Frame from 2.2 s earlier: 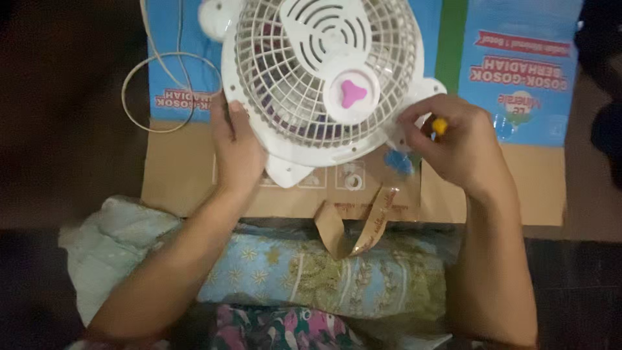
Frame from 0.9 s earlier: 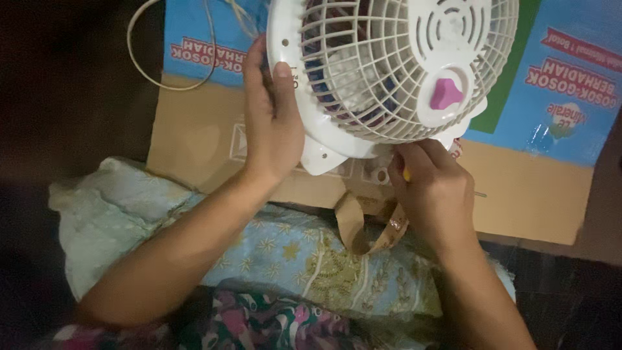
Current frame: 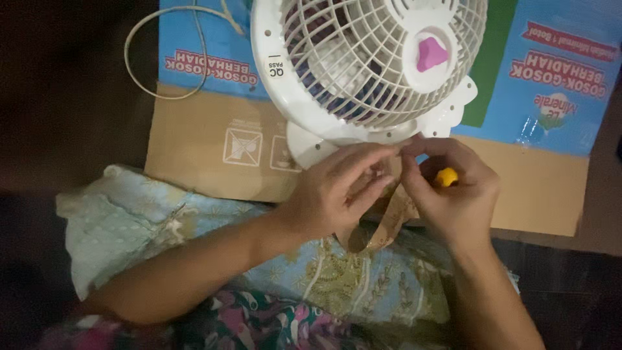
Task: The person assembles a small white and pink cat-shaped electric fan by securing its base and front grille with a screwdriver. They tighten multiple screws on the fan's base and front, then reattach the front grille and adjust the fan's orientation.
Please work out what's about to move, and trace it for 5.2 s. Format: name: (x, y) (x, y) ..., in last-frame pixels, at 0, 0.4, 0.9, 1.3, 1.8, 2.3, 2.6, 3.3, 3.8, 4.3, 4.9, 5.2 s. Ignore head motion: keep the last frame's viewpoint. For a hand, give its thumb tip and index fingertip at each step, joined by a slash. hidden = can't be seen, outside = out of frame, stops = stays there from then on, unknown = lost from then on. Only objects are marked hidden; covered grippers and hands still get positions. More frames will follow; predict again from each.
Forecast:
yellow-handled screwdriver: (446, 177) (440, 189) (455, 178) (422, 169) (414, 171) (480, 159) (451, 156) (436, 154) (440, 154) (436, 154) (437, 155) (425, 158)
small metal screw: (399, 152) (386, 163) hidden hidden hidden (383, 143) stops
left hand: (385, 183)/(391, 151) (376, 164)/(385, 153) (372, 164)/(382, 154) (369, 162)/(377, 154) (371, 165)/(381, 159) (370, 169)/(379, 164) (370, 170)/(378, 164) stops
right hand: (405, 161)/(410, 149) (393, 176)/(398, 162) (408, 163)/(414, 155) (400, 154)/(406, 145) (391, 155)/(400, 147) (506, 140)/(492, 143) (525, 159)/(495, 165) (502, 155)/(478, 158) (508, 160)/(481, 162) (505, 157)/(479, 159) (501, 163)/(478, 163) (485, 174)/(461, 168)

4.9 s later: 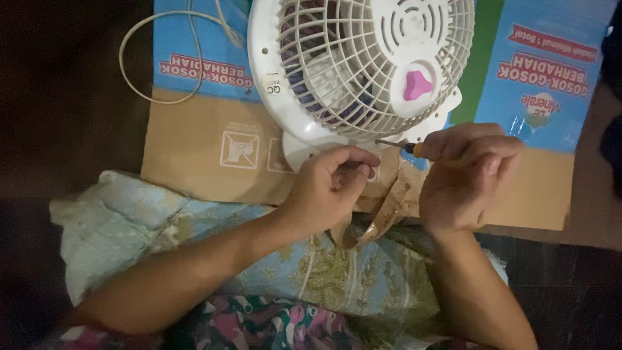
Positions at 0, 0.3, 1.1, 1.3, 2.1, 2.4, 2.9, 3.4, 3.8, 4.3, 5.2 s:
yellow-handled screwdriver: (430, 152) (418, 155) (420, 156) (418, 156) (409, 153) (407, 170) (422, 169) (432, 170) (428, 156) (428, 155) (443, 155)
left hand: (366, 172)/(376, 164) (365, 172)/(374, 164) (365, 174)/(374, 165) (364, 172)/(374, 165) (357, 168)/(363, 161) (356, 167)/(361, 157) (407, 176)/(422, 150) (415, 169)/(426, 155) (400, 165)/(425, 133) (404, 158)/(427, 138) (395, 159)/(412, 150)
right hand: (493, 160)/(470, 159) (478, 170)/(454, 165) (479, 175)/(453, 172) (476, 173)/(452, 169) (416, 161)/(428, 144) (400, 164)/(433, 181) (424, 165)/(446, 177) (407, 163)/(432, 159) (417, 157)/(441, 157) (418, 161)/(449, 165) (415, 147)/(458, 159)

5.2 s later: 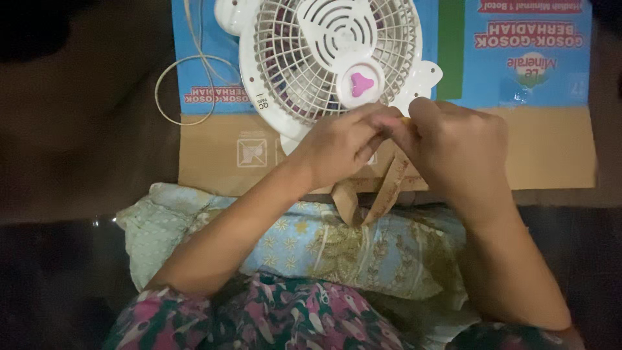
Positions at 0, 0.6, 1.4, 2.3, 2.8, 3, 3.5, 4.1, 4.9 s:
yellow-handled screwdriver: (403, 122) (402, 122) (394, 132) (380, 133) (378, 132) (383, 131) (390, 135) (397, 126) (407, 109)
left hand: (379, 141)/(391, 129) (378, 135)/(390, 115) (383, 138)/(392, 114) (382, 128)/(395, 104) (378, 131)/(393, 108) (386, 139)/(390, 111) (376, 133)/(397, 99) (379, 139)/(396, 102) (359, 117)/(365, 98)
right hand: (377, 122)/(418, 121) (375, 130)/(409, 123) (388, 134)/(404, 120) (390, 134)/(401, 114) (380, 129)/(394, 115) (386, 107)/(415, 117) (390, 133)/(401, 114) (380, 123)/(402, 115) (443, 69)/(454, 97)

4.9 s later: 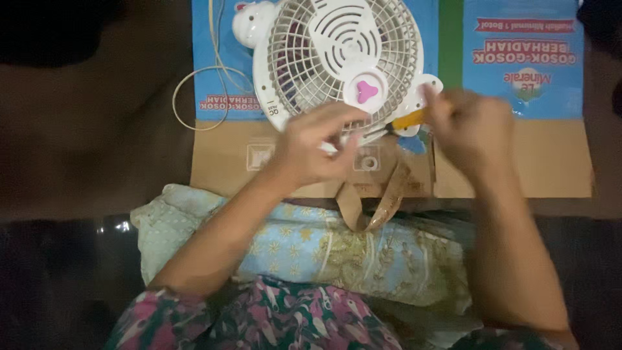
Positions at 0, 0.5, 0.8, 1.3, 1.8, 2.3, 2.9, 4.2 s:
white and pink cat-shaped fan: (338, 64) (331, 52) (339, 65) (340, 56) outside (347, 12) (352, 15) (343, 18)
yellow-handled screwdriver: (401, 122) (512, 47) (534, 66) stops
left hand: (359, 133)/(364, 115) (268, 110)/(233, 44) (281, 102)/(251, 39) (278, 76)/(248, 33) outside outside/(254, 10) (294, 34)/outside (299, 31)/outside
right hand: (435, 93)/(446, 117) (530, 61)/(533, 68) (449, 76)/(447, 73) (435, 70)/(429, 79) outside outside (434, 24)/outside (331, 60)/(361, 57)

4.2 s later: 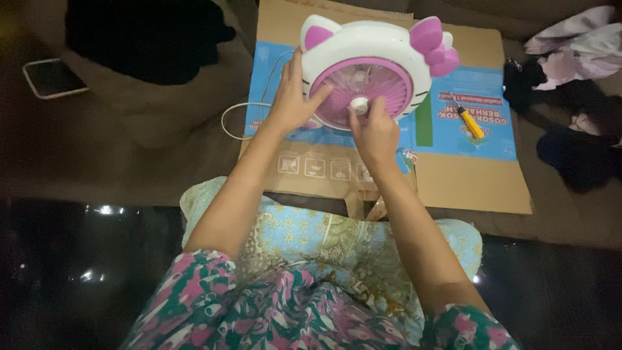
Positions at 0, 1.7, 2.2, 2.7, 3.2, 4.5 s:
white power cord with plug: (247, 113) hidden hidden hidden (383, 141) (396, 155)
right hand: (350, 109)/(369, 107) (440, 73)/(441, 79) (450, 47)/(461, 47) (509, 73)/(528, 71) (508, 81)/(532, 76) (483, 34)/(504, 23)

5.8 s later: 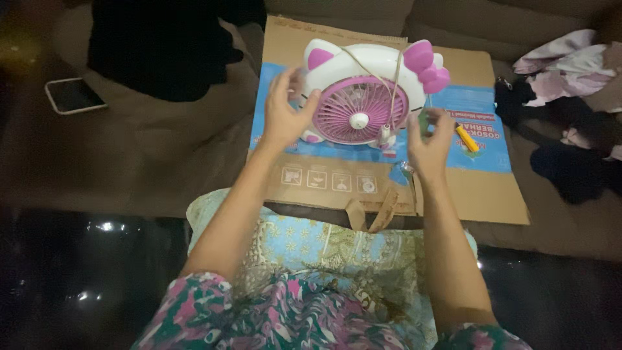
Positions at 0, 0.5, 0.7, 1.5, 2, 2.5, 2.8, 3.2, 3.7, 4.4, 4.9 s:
white power cord with plug: (391, 97) (391, 97) (391, 97) (391, 97) (391, 97) (391, 97) (402, 92) (422, 85) stops
left hand: (317, 96)/(300, 72) (313, 113)/(304, 93) (313, 106)/(304, 96) (309, 96)/(303, 88) (311, 98)/(304, 88) (308, 98)/(304, 88) (309, 98)/(305, 89) (316, 100)/(310, 92) (314, 103)/(310, 96) stops
right hand: (410, 119)/(425, 113) (412, 123)/(403, 117) (416, 123)/(403, 119) (425, 125)/(436, 112) (379, 137)/(400, 119) (374, 144)/(379, 149) (384, 135)/(401, 122) (425, 111)/(433, 111) (411, 132)/(419, 117) (388, 146)/(400, 126) (386, 161)/(387, 172)

